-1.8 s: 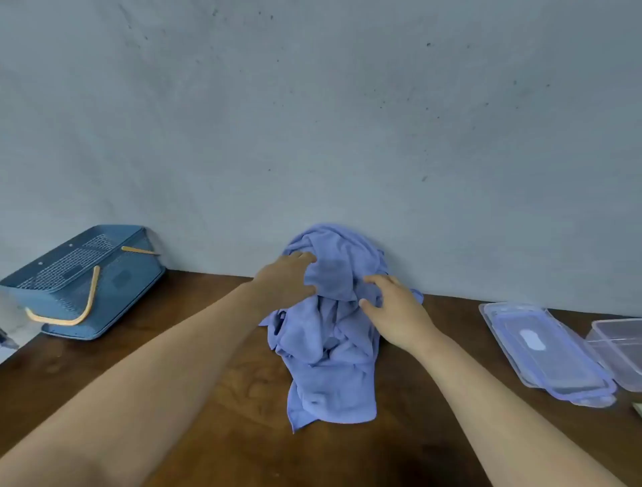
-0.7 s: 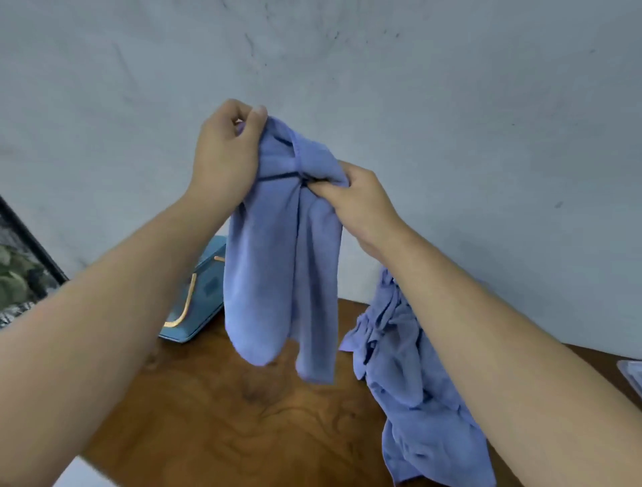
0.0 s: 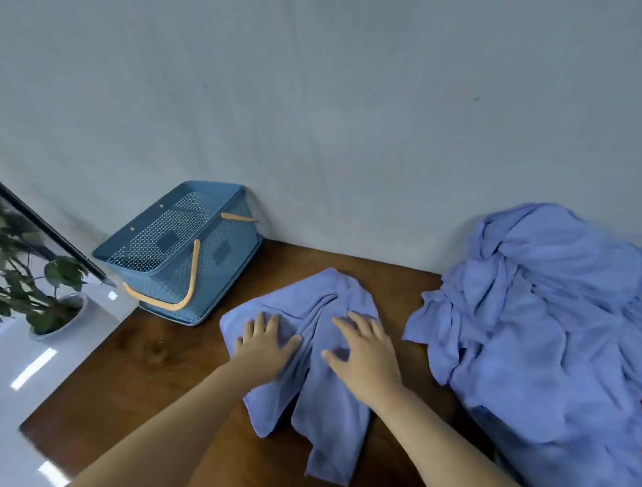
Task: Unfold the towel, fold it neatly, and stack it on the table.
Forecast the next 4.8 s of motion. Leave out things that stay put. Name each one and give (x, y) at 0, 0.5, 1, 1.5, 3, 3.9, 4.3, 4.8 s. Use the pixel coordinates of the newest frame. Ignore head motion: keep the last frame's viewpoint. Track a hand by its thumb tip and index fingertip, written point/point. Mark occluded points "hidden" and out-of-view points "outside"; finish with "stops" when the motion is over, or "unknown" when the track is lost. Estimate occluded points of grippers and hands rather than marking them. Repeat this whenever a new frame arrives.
blue microfiber towel: (311, 346) (320, 330) (322, 340) (319, 368) (327, 354) (293, 375) (271, 387) (287, 416)
left hand: (300, 334)/(276, 313) (305, 312)/(302, 304) (306, 311)/(303, 305) (317, 340)/(318, 311) (293, 299)/(300, 280) (263, 315)/(256, 330) (255, 392)/(259, 398) (255, 437)/(274, 415)
right hand: (326, 351)/(335, 321) (319, 399)/(325, 376) (322, 382)/(328, 359) (330, 398)/(329, 415) (338, 315)/(346, 291) (313, 368)/(314, 359) (270, 403)/(269, 395) outside/(335, 468)

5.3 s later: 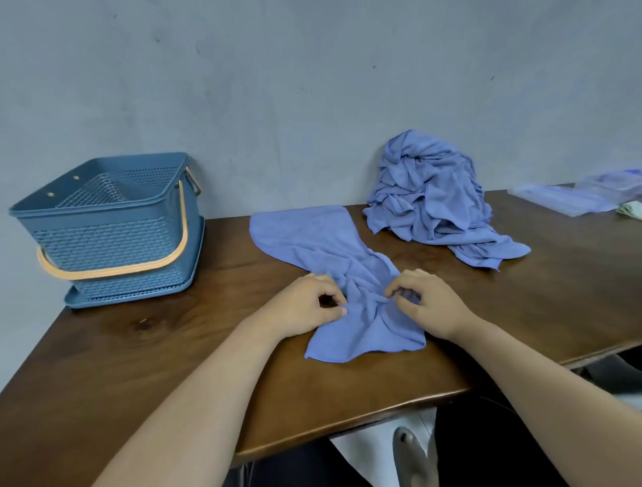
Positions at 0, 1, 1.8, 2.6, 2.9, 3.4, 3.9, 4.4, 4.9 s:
blue microfiber towel: (346, 278) (340, 289) (335, 289) (350, 274) (346, 273) (352, 270) (353, 260) (354, 265) (364, 262)
left hand: (347, 310)/(345, 309) (306, 259)/(287, 260) (278, 253)/(275, 249) (292, 348)/(310, 325) (294, 327)/(307, 319) (277, 315)/(282, 300) (289, 326)/(299, 293) (333, 348)/(334, 315) (310, 290)/(293, 324)
right hand: (397, 296)/(388, 298) (373, 254)/(364, 248) (383, 246)/(372, 244) (401, 303)/(379, 304) (404, 321)/(401, 318) (418, 279)/(418, 281) (423, 246)/(418, 239) (422, 249)/(413, 243) (441, 237)/(436, 228)

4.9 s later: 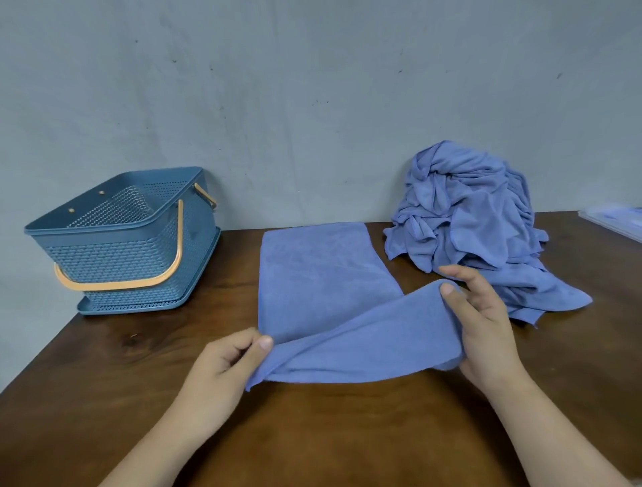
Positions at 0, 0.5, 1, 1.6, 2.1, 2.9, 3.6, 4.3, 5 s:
blue microfiber towel: (339, 309) (333, 313) (332, 298) (330, 350) (336, 349) (332, 341) (329, 335) stops
left hand: (270, 338)/(248, 373) (266, 263)/(230, 293) (326, 283)/(317, 273) (325, 351)/(321, 311) (286, 276)/(283, 261) (263, 306)/(270, 304) (262, 267)/(255, 253) (259, 273)/(266, 277) (260, 258)/(269, 254)
right hand: (444, 286)/(438, 274) (408, 265)/(392, 261) (344, 276)/(340, 263) (344, 336)/(342, 302) (351, 273)/(352, 254) (387, 304)/(387, 300) (369, 262)/(371, 249) (393, 274)/(378, 272) (378, 281)/(371, 259)

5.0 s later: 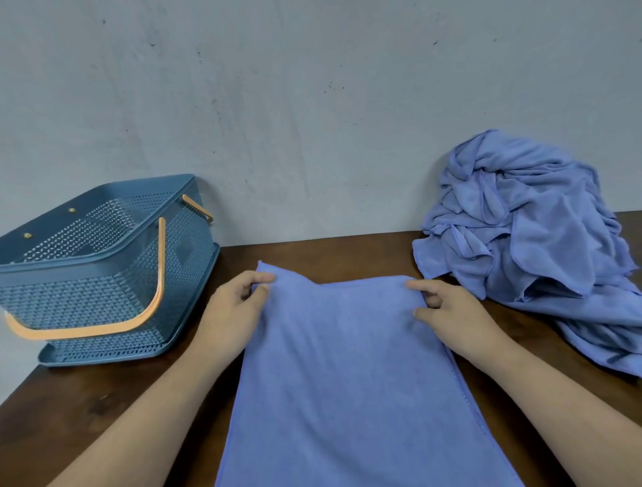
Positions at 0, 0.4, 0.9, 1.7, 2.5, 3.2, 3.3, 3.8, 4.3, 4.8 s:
left hand: (265, 287)/(277, 282) (274, 313)/(284, 294) (274, 306)/(279, 287) (277, 293)/(269, 270) (338, 291)/(337, 271) (341, 371)/(332, 331) (332, 404)/(322, 348) (333, 418)/(315, 352) outside outside
right hand: (418, 312)/(406, 283) (416, 298)/(401, 279) (413, 286)/(402, 272) (414, 290)/(407, 274) (366, 326)/(369, 283) (367, 324)/(371, 282) (368, 322)/(370, 282) (397, 454)/(392, 370) (418, 468)/(399, 430) (416, 486)/(406, 476)

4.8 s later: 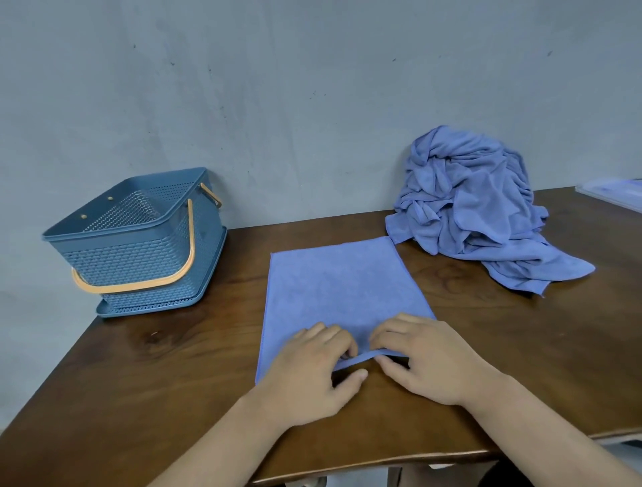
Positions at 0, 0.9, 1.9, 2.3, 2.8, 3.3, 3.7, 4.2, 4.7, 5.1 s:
blue microfiber towel: (343, 306) (347, 303) (343, 276) (342, 276) (339, 275) (341, 275) (346, 276) (348, 297) (349, 295) (346, 292)
left hand: (364, 366)/(352, 359) (271, 356)/(278, 359) (281, 262)/(290, 254) (293, 262)/(288, 246) (322, 285)/(311, 256) (318, 277)/(298, 255) (352, 270)/(352, 248) (358, 289)/(352, 257) stops
right hand: (379, 356)/(373, 354) (437, 329)/(424, 329) (395, 252)/(385, 246) (382, 253)/(383, 238) (356, 280)/(359, 249) (363, 275)/(365, 247) (364, 276)/(365, 247) (384, 266)/(376, 258) (384, 262)/(388, 257) (390, 275)/(382, 260)

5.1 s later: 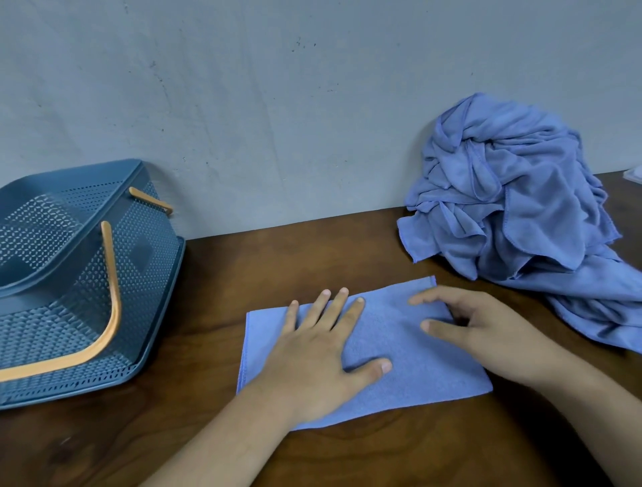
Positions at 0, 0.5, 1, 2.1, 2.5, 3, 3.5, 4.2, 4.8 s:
blue microfiber towel: (361, 353) (361, 352) (351, 360) (292, 368) (292, 367) (291, 367) (278, 372) (280, 368) (256, 336)
left hand: (388, 360)/(364, 293) (372, 350)/(351, 293) (276, 386)/(272, 321) (203, 326)/(213, 312) (221, 338)/(229, 317) (237, 339)/(233, 316) (242, 364)/(242, 355) (279, 391)/(251, 314) (185, 345)/(185, 306)
right hand: (425, 325)/(411, 303) (417, 333)/(411, 284) (404, 356)/(406, 279) (289, 359)/(281, 316) (280, 362)/(270, 300) (326, 321)/(302, 302) (267, 415)/(269, 326) (285, 351)/(277, 312) (212, 360)/(232, 298)

